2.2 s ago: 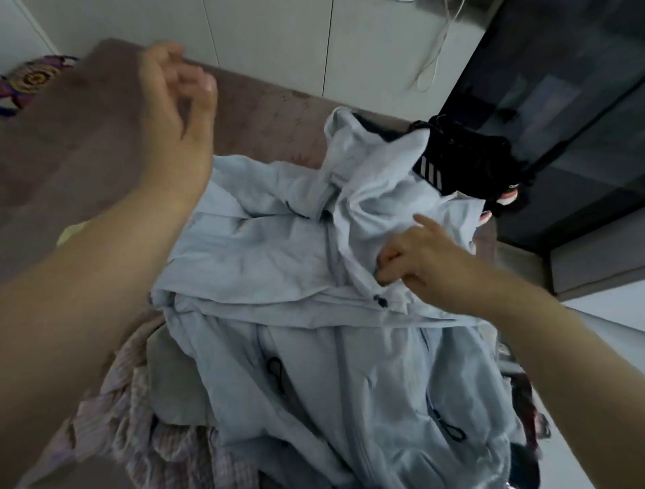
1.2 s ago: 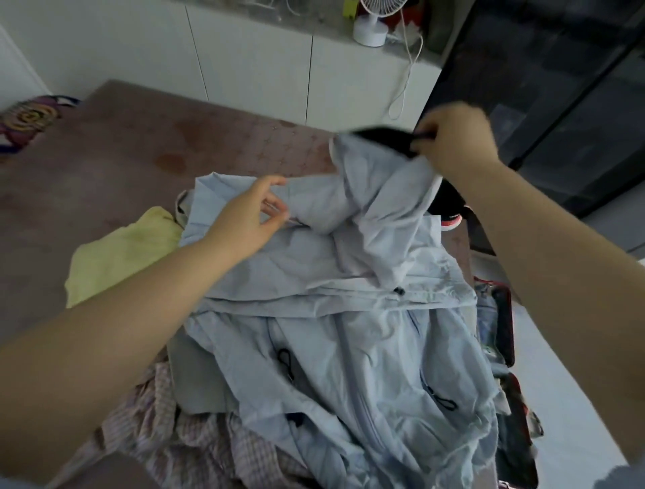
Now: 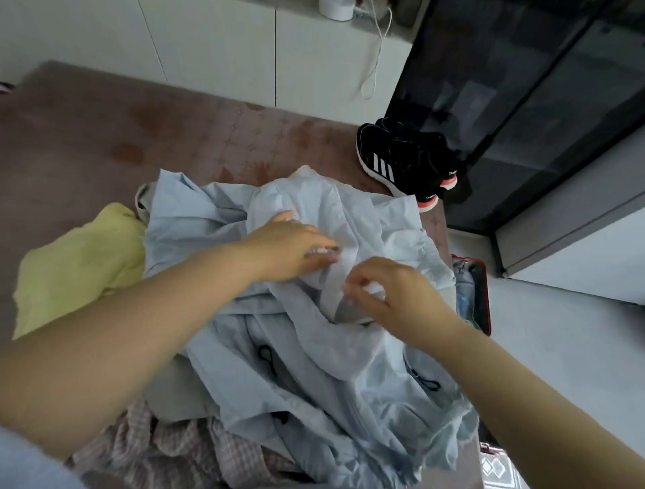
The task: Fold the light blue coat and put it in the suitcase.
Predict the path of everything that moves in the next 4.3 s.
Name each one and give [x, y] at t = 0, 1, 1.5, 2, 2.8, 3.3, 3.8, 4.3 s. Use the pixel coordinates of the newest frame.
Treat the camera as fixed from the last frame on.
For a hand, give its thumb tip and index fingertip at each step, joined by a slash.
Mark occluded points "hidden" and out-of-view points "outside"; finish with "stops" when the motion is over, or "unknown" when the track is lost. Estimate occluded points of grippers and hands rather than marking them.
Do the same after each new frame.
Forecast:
light blue coat: [312, 318] [302, 302] [322, 236] [345, 327] [329, 365] [326, 346] [323, 302] [327, 307]
left hand: [342, 253]/[340, 243] [201, 171]/[194, 168] [169, 27]/[166, 41] [187, 361]/[228, 334] [245, 267]/[250, 223] [160, 282]/[166, 252] [266, 255]/[241, 202] [273, 398]/[291, 325]
right hand: [342, 285]/[347, 291] [353, 222]/[355, 190] [439, 86]/[450, 99] [495, 333]/[481, 314] [445, 278]/[441, 240] [505, 315]/[499, 287] [436, 272]/[435, 275] [462, 336]/[476, 339]

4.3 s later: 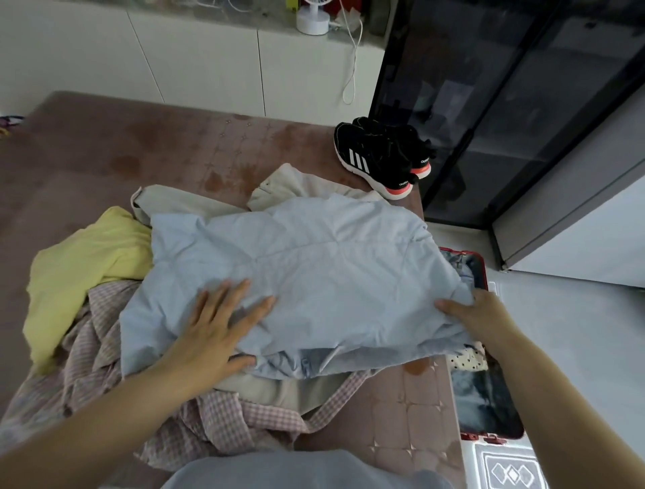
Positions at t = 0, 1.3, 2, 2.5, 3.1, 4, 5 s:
light blue coat: [302, 282] [242, 246] [243, 299] [244, 287] [239, 245] [274, 238] [279, 258]
left hand: [254, 365]/[268, 298] [177, 197]/[154, 186] [175, 237]/[165, 197] [177, 348]/[199, 294] [181, 346]/[172, 250] [223, 225]/[204, 182] [205, 245]/[179, 241]
right hand: [431, 302]/[445, 306] [128, 341]/[123, 265] [227, 289]/[248, 236] [311, 336]/[246, 325] [252, 215]/[262, 231] [310, 207]/[320, 214] [284, 234]/[299, 240]

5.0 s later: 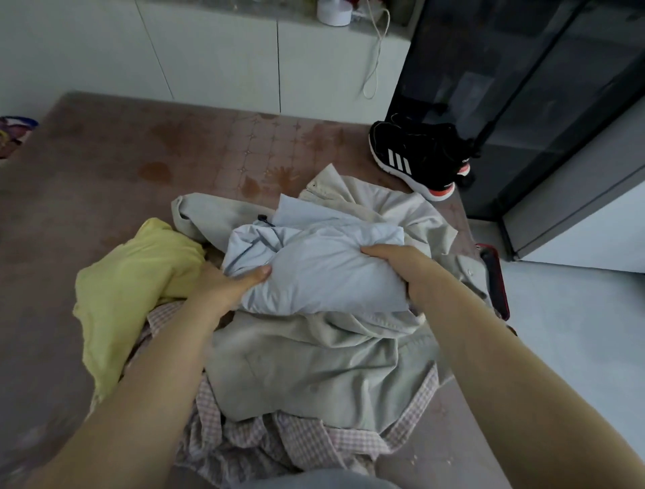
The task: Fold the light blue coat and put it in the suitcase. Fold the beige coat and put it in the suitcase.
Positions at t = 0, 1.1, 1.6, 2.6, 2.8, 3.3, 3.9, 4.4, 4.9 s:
light blue coat: [317, 264] outside [510, 375] [439, 341] [442, 340] [474, 354] [474, 354] [474, 354] hidden
left hand: [270, 262]/[233, 255] outside/[627, 439] [483, 357]/[461, 367] [440, 347]/[429, 325] [441, 344]/[431, 328] [556, 372]/[536, 348] [549, 448]/[483, 374] [391, 431]/[361, 384] [299, 370]/[279, 327]
right hand: [356, 248]/[364, 252] outside [536, 365]/[535, 375] [448, 346]/[445, 334] [451, 348]/[450, 332] [576, 367]/[564, 347] [536, 410]/[531, 362] [450, 404]/[442, 357] [370, 351]/[362, 309]

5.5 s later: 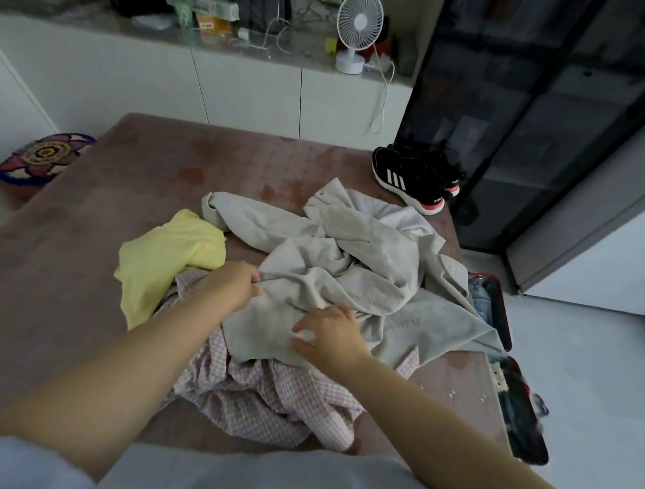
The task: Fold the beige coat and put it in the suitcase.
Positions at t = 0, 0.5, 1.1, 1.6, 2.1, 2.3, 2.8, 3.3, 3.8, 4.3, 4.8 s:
beige coat: [343, 272] [376, 269] [395, 272] [389, 278] [387, 270] [378, 259] [344, 248] [360, 256] [352, 267] [347, 260] [343, 276]
left hand: [264, 287]/[256, 290] [336, 209]/[329, 218] [358, 239]/[363, 191] [373, 231]/[364, 207] [365, 215]/[348, 217] [340, 184]/[322, 188] [287, 127]/[243, 137] [297, 171]/[295, 151] [273, 227]/[270, 224] [187, 89]/[185, 88] [290, 274]/[283, 251]
right hand: [289, 334]/[292, 323] [378, 278]/[375, 262] [490, 275]/[488, 278] [477, 282]/[477, 287] [423, 300]/[455, 274] [437, 283]/[445, 258] [499, 271]/[450, 249] [454, 215]/[471, 190] [387, 295]/[384, 258] [472, 238]/[452, 220] [421, 299]/[443, 279]

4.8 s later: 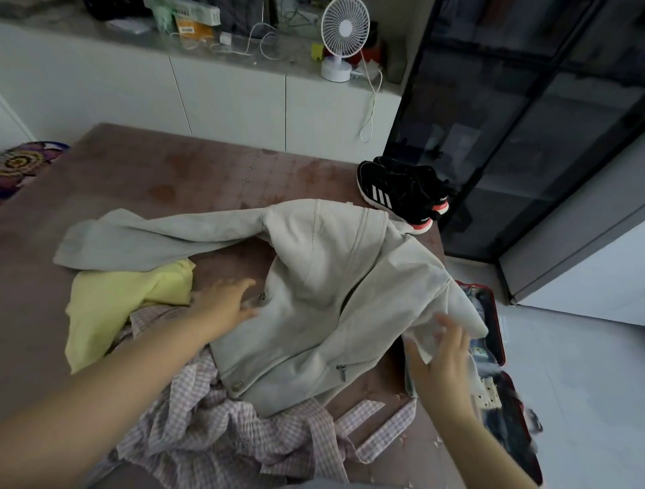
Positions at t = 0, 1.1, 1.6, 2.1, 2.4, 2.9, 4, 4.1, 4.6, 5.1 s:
beige coat: [328, 297] [326, 305] [324, 308] [343, 315] [349, 311] [353, 312] [356, 320] [353, 327] [344, 341] [336, 366]
left hand: [261, 308]/[255, 280] [280, 214]/[271, 228] [255, 270]/[252, 280] [242, 196]/[245, 185] [301, 293]/[299, 251] [325, 341]/[334, 294] [212, 325]/[209, 305] [219, 371]/[217, 344] [202, 410]/[249, 399] [211, 343]/[248, 351]
right hand: [403, 341]/[427, 318] [352, 321]/[372, 333] [313, 406]/[318, 365] [437, 268]/[429, 258] [439, 302]/[446, 301] [368, 393]/[396, 349] [485, 380]/[485, 377] [476, 398]/[475, 389] [478, 407]/[482, 357] [465, 481]/[459, 482]

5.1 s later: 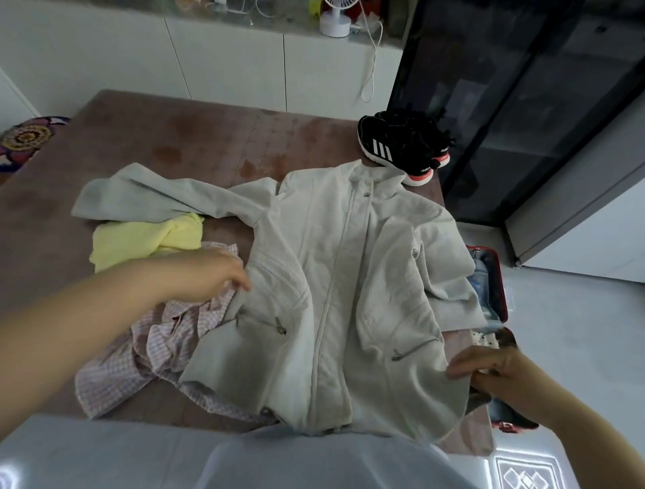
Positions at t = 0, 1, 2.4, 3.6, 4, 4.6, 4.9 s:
beige coat: [338, 292] [337, 264] [328, 246] [327, 248] [327, 249] [345, 260] [344, 262]
left hand: [223, 276]/[257, 286] [280, 158]/[273, 137] [381, 217]/[376, 195] [274, 268]/[271, 246] [256, 249]/[254, 228] [305, 168]/[299, 148] [304, 220]/[307, 201]
right hand: [454, 384]/[447, 383] [446, 209]/[447, 215] [362, 264]/[365, 236] [349, 253]/[342, 236] [382, 211]/[409, 204] [489, 210]/[492, 219] [400, 257]/[407, 234]

